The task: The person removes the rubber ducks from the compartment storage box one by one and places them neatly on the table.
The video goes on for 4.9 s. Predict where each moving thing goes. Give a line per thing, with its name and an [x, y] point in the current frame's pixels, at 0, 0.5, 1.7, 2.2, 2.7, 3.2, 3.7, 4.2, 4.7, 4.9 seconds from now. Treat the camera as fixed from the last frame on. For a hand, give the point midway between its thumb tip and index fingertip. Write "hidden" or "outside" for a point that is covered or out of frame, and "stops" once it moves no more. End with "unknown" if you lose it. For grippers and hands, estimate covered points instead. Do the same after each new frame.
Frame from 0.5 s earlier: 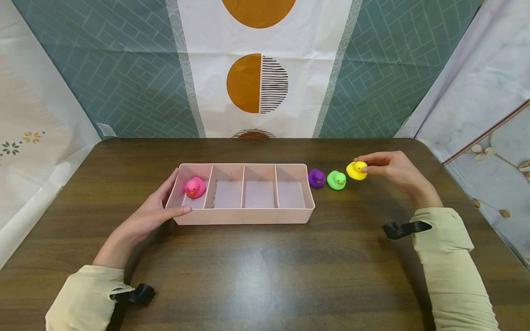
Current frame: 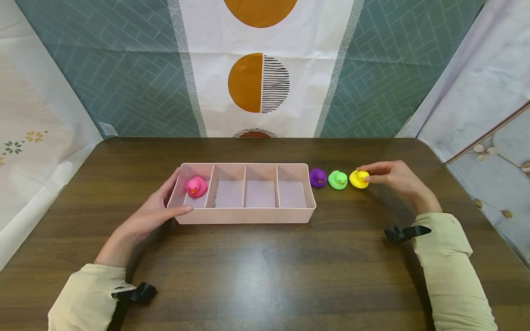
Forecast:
right hand: [360, 174] [359, 178] [353, 164] [334, 168] [310, 175] [290, 176] [266, 178] [246, 177] [228, 176] [220, 176]

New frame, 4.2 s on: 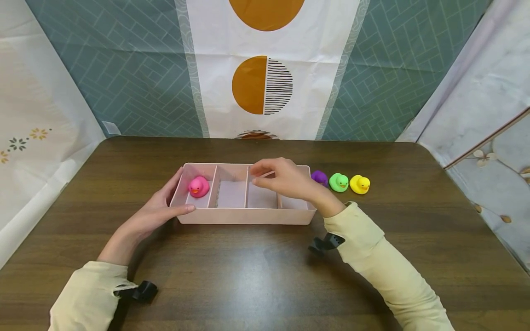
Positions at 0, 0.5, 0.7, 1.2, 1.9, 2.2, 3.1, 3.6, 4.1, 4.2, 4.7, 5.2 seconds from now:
right hand: [249, 177] [231, 176] [224, 176] [204, 176] [188, 180] [186, 183] [187, 186] [185, 187] [188, 184] [189, 183] [188, 178] [195, 172]

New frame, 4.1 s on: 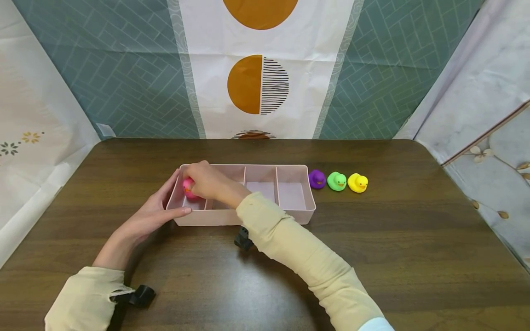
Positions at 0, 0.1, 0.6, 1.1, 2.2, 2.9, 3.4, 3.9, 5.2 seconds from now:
pink rubber duck: [190, 188] [190, 188] [190, 183] [197, 179] [229, 178] [245, 178] [255, 178] [267, 177] [300, 173]
right hand: [184, 186] [185, 185] [184, 180] [191, 174] [224, 174] [241, 176] [251, 175] [263, 174] [300, 169]

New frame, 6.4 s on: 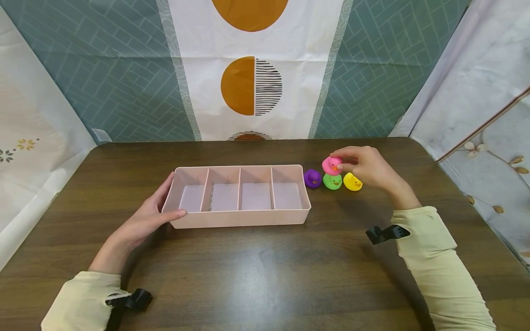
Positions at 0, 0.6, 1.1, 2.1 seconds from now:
pink rubber duck: [332, 165] [350, 162] [366, 162] hidden
right hand: [333, 163] [351, 158] [366, 159] unknown

